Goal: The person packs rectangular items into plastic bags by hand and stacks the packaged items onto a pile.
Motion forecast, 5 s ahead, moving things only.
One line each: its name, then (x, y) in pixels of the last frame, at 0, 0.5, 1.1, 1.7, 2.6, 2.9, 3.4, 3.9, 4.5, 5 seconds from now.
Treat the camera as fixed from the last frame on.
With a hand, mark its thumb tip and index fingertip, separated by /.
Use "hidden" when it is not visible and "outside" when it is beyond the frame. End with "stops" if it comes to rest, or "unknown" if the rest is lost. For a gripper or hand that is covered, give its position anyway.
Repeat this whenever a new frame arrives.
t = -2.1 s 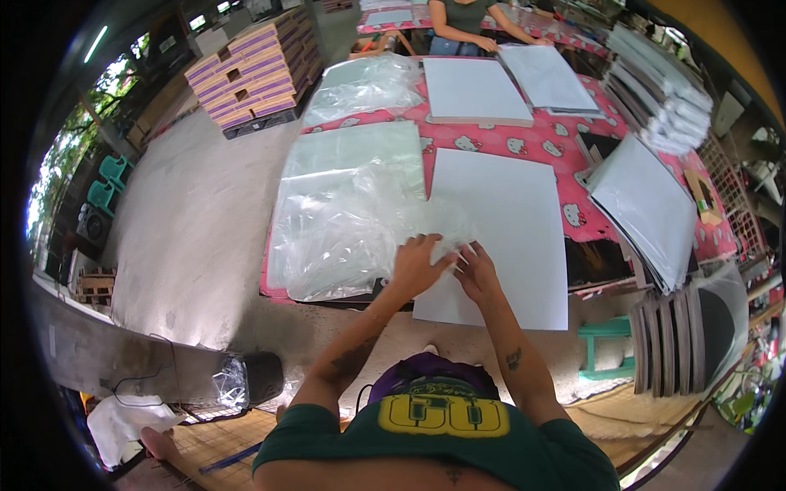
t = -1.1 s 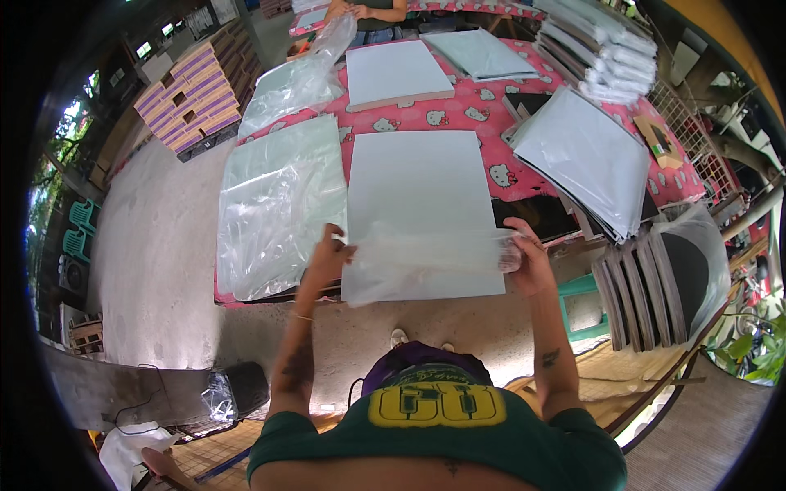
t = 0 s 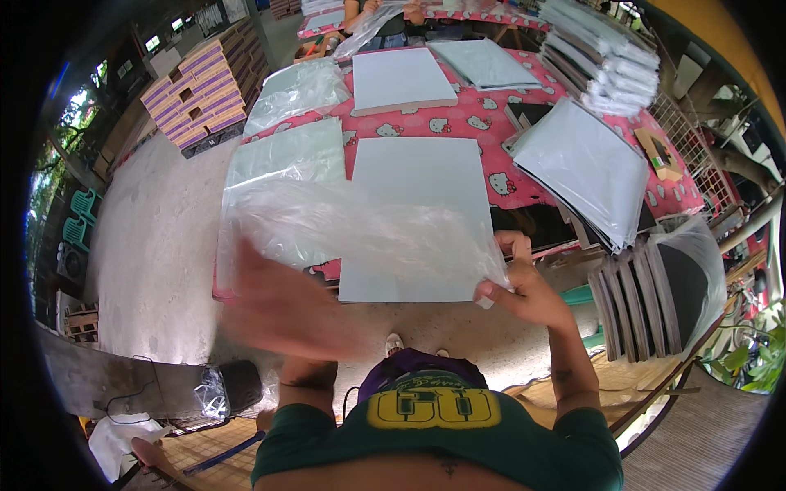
black and white board: (418, 214) (418, 214) (418, 214) (418, 214) (424, 231) (412, 266) (442, 101) (556, 127) (579, 148) (579, 166)
clear plastic bag: (375, 233) (482, 271) (438, 282) (414, 270) (417, 315) (406, 296) (439, 95) (562, 113) (583, 139) (583, 158)
clear plastic bag: hidden hidden hidden hidden hidden hidden (284, 199) (284, 199) (284, 199) (276, 221)
left hand: (298, 228)/(264, 189) (373, 279)/(377, 269) (345, 267)/(358, 264) (302, 238)/(323, 244) (342, 306)/(339, 292) (259, 238)/(262, 223) (339, 173)/(344, 171) (486, 125)/(486, 122) (511, 133)/(506, 133) (286, 232)/(276, 225)
right hand: (484, 292)/(483, 288) (594, 215)/(570, 196) (533, 256)/(521, 253) (536, 261)/(520, 253) (499, 309)/(504, 291) (590, 280)/(573, 248) (518, 201)/(514, 195) (607, 200)/(617, 200) (586, 190)/(599, 184) (478, 202)/(482, 197)

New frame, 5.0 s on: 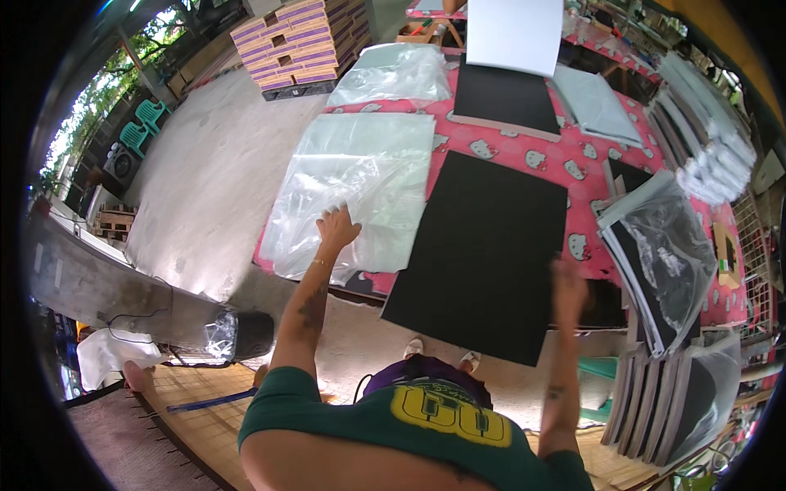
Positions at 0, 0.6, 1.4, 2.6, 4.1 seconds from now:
clear plastic bag: (344, 209) (379, 219) (507, 296) (494, 319) (448, 368)
clear plastic bag: hidden hidden (317, 181) (352, 184) (352, 184)
left hand: (352, 221)/(343, 211) (390, 142)/(392, 155) (257, 143)/(263, 150) (436, 249)/(435, 237) (366, 318)/(382, 305)
right hand: (556, 266)/(561, 261) (398, 264)/(382, 262) (633, 346)/(624, 331) (549, 335)/(556, 336) (513, 398)/(517, 380)

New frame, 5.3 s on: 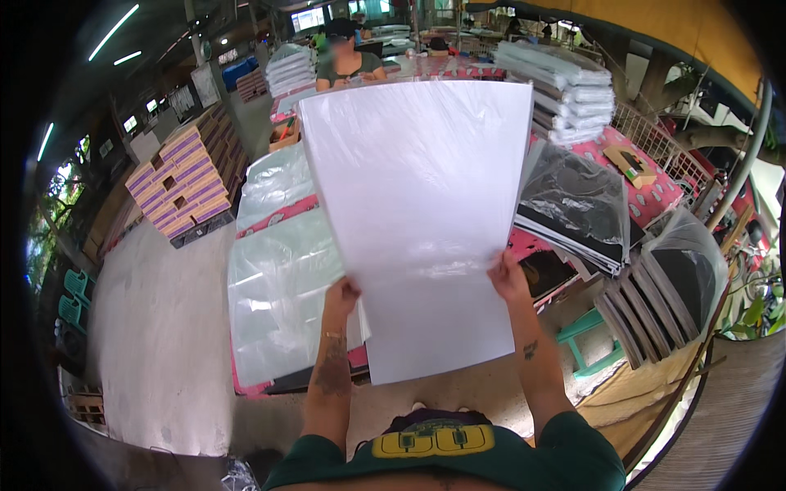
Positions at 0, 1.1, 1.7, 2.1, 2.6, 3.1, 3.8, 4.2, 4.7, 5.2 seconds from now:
black and white board: (424, 221) (562, 173) (570, 204) (573, 214) stops
clear plastic bag: (420, 182) (564, 169) (569, 202) (572, 210) stops
clear plastic bag: (285, 301) (285, 301) (285, 301) (300, 302) (389, 317) (415, 334) (483, 311) (450, 279) (441, 361) (482, 371)
left hand: (341, 266)/(345, 260) (484, 206)/(486, 209) (402, 270)/(396, 253) (343, 313)/(340, 315) (372, 312)/(373, 317) (433, 323)/(428, 326) (412, 296)/(417, 281) (378, 334)/(356, 302) (362, 348)/(371, 348) (374, 363)/(383, 364)
right hand: (510, 251)/(504, 248) (614, 242)/(615, 245) (617, 255)/(631, 250) (387, 317)/(377, 320) (428, 329)/(418, 324) (470, 330)/(464, 333) (537, 280)/(535, 273) (546, 329)/(551, 313) (553, 321)/(542, 332) (537, 343)/(522, 335)

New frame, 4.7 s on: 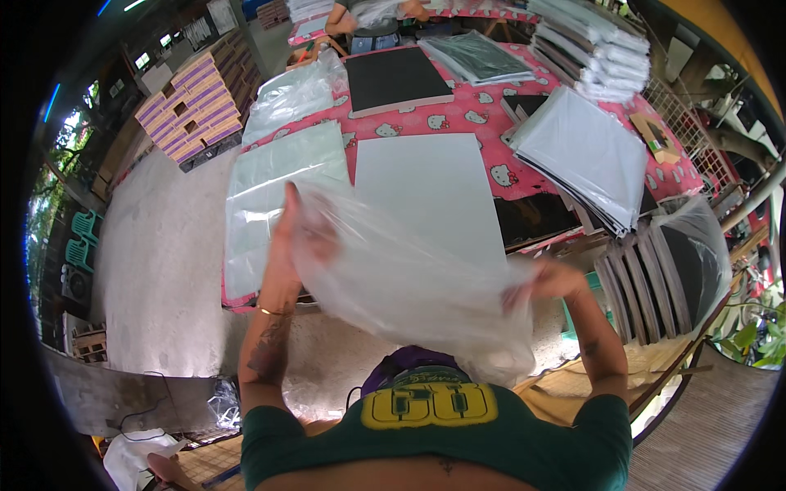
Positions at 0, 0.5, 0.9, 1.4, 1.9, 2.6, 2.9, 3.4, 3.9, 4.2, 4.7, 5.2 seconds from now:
black and white board: (426, 211) (426, 211) (426, 211) (431, 231) (415, 113) (508, 104) (584, 136) (580, 145) (568, 149) stops
clear plastic bag: (411, 280) (459, 299) (411, 319) (431, 300) (405, 50) (510, 91) (590, 125) (581, 137) (571, 144) stops
clear plastic bag: hidden hidden hidden hidden hidden hidden (300, 178) (300, 178) (276, 222) (291, 223) (272, 247) (444, 193)
left hand: (325, 253)/(336, 255) (346, 276)/(357, 279) (327, 316)/(334, 310) (349, 307)/(346, 287) (284, 94)/(287, 83) (430, 130)/(432, 129) (499, 141)/(501, 147) (296, 233)/(294, 234) (289, 224)/(287, 224) (292, 203)/(294, 202) (290, 204)/(287, 205) (115, 201)/(115, 206)
right hand: (544, 259)/(531, 269) (523, 281)/(509, 270) (507, 324)/(493, 306) (515, 306)/(517, 282) (552, 95)/(543, 86) (568, 171)/(568, 174) (622, 191)/(622, 194) (582, 164)/(590, 164) (317, 278)/(318, 262) (301, 246)/(305, 243) (330, 211)/(325, 215) (546, 178)/(533, 178)

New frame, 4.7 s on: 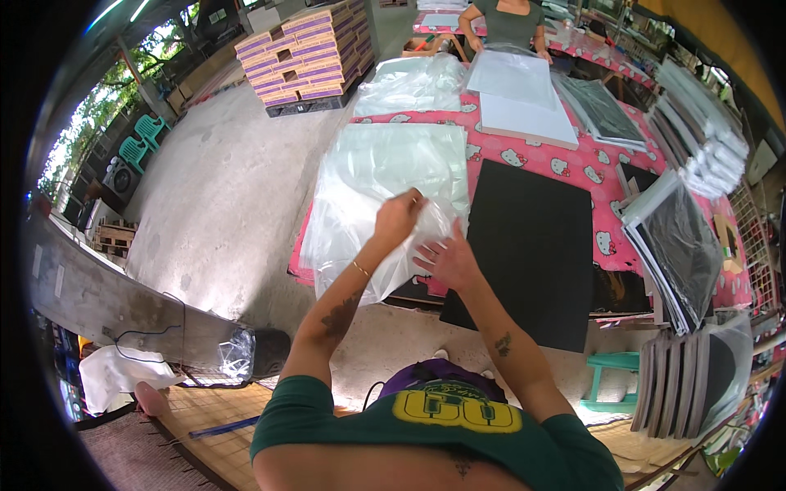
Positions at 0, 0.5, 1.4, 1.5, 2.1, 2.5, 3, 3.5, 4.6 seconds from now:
clear plastic bag: (387, 233) (560, 243) (605, 310) (619, 316) (572, 295) (607, 282) (577, 283) (601, 267) (599, 351)
clear plastic bag: hidden (322, 151) (359, 178) (305, 139) (373, 207) (397, 202) stops
left hand: (420, 197)/(416, 196) (213, 110)/(210, 116) (258, 123)/(256, 128) (278, 114)/(273, 115) (328, 201)/(324, 200) (438, 227)/(429, 212) (524, 288)/(534, 282) (520, 231)/(534, 210) (505, 326)/(515, 317)
right hand: (459, 220)/(451, 221) (648, 265)/(636, 259) (672, 325)/(660, 313) (685, 332)/(675, 319) (653, 307)/(642, 294) (627, 285)/(621, 274) (599, 304)/(590, 281) (652, 288)/(654, 288) (645, 364)/(628, 352)

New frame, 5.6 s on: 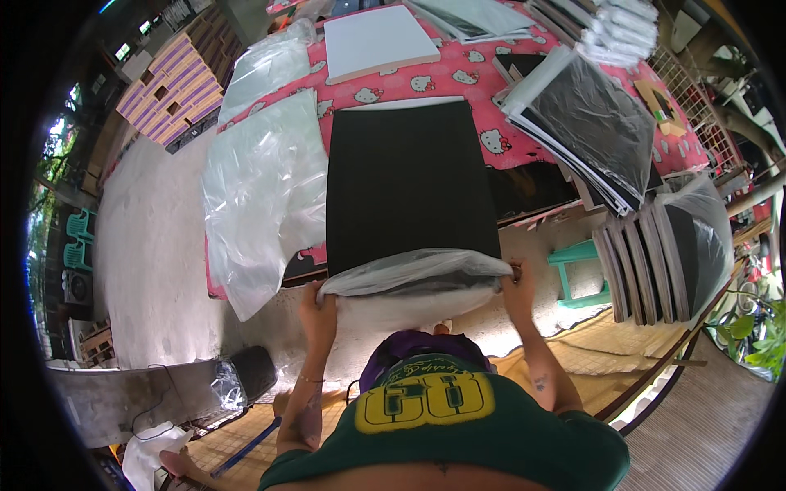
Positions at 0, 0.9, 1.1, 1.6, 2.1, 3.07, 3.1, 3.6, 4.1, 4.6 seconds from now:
black and white board: (409, 194) (409, 87) (414, 88) (560, 94) (592, 124) (580, 123) stops
clear plastic bag: (415, 285) (412, 57) (413, 71) (558, 93) (592, 121) (581, 120) stops
clear plastic bag: (262, 203) (262, 203) (262, 203) (262, 203) (262, 203) (293, 182) (298, 183) (369, 187) (387, 217) (378, 220)
clear plastic bag: hidden hidden hidden hidden hidden (228, 255) (228, 255) (228, 255) (209, 222) (270, 214)
left hand: (329, 294)/(322, 275) (310, 143)/(314, 146) (331, 172)/(333, 177) (452, 106)/(456, 105) (513, 125)/(510, 118) (315, 201)/(309, 194) (321, 201)/(314, 194) (339, 176)/(341, 174) (230, 239)/(223, 234) (356, 169)/(356, 167)
right hand: (502, 278)/(507, 259) (513, 150)/(506, 144) (504, 172)/(499, 173) (611, 167)/(608, 168) (620, 202)/(641, 195) (370, 174)/(368, 177) (373, 179)/(373, 183) (400, 218)/(412, 197) (459, 211)/(474, 199) (463, 199)/(446, 198)

